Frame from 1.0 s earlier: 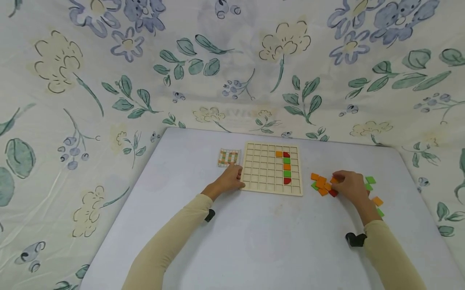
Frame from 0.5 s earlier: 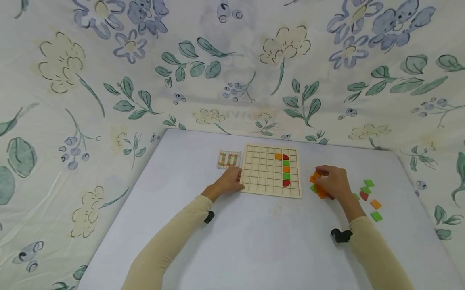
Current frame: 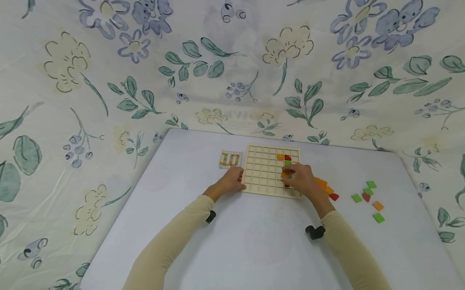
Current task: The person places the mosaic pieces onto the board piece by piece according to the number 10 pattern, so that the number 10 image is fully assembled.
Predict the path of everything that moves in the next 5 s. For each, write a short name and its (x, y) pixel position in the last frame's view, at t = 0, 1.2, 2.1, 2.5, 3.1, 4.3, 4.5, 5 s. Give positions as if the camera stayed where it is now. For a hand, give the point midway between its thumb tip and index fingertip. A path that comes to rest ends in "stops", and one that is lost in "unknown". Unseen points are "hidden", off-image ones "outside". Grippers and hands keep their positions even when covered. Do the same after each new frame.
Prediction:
orange square tile: (286, 175) (280, 181) stops
red quarter-circle tile: (366, 197) (366, 197) (366, 197) (366, 197) (367, 198) (330, 180) (309, 177) (276, 181)
right hand: (270, 174) (265, 180) (303, 171) (343, 180) (352, 192) (314, 180) (293, 176) (261, 180)

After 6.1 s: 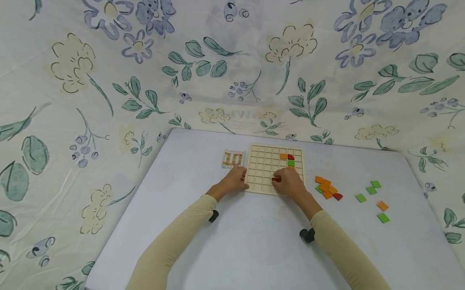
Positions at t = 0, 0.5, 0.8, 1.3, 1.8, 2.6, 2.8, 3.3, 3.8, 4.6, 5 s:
green square tile: (376, 184) (376, 184) (376, 184) (376, 184) (376, 184) (376, 183) (376, 183) (376, 183) (371, 180) (293, 170) (278, 174)
right hand: (260, 179) (273, 172) (294, 171) (303, 177) (304, 177) (355, 176) (360, 179) (363, 183) (355, 178) (280, 170) (265, 173)

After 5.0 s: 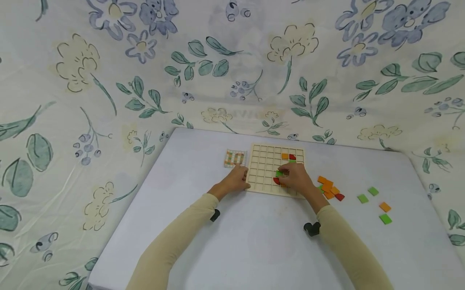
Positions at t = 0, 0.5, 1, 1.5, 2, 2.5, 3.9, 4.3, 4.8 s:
orange square tile: (322, 180) (322, 180) (322, 180) (322, 180) (322, 180) (321, 179) (277, 167) stops
right hand: (267, 173) (265, 172) (266, 171) (296, 166) (308, 174) (305, 177) (262, 165) stops

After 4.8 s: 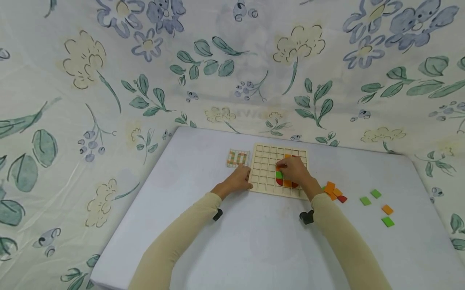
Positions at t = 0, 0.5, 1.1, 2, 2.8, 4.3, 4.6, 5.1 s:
green square tile: (376, 193) (376, 193) (376, 193) (377, 192) (350, 178) (279, 162) stops
right hand: (266, 166) (280, 161) (320, 176) (359, 188) (332, 176) (265, 159) (266, 160) (273, 159)

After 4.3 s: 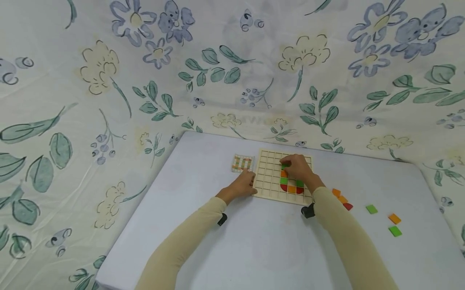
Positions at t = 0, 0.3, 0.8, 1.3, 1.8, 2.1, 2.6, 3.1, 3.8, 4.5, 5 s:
red quarter-circle tile: (348, 206) (348, 206) (348, 206) (348, 206) (347, 205) (348, 205) (350, 205) (349, 204) (349, 200) (350, 198) (346, 195)
right hand: (270, 165) (271, 165) (278, 164) (317, 177) (333, 200) (332, 205) (333, 205) (329, 202) (329, 198) (333, 199) (329, 196)

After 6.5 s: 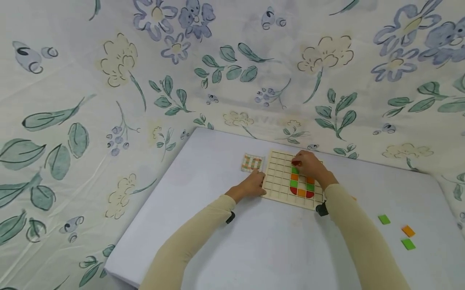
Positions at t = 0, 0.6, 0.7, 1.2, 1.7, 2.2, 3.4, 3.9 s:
right hand: (281, 164) (282, 163) (283, 164) (290, 159) (333, 160) (375, 183) (389, 225) (387, 223)

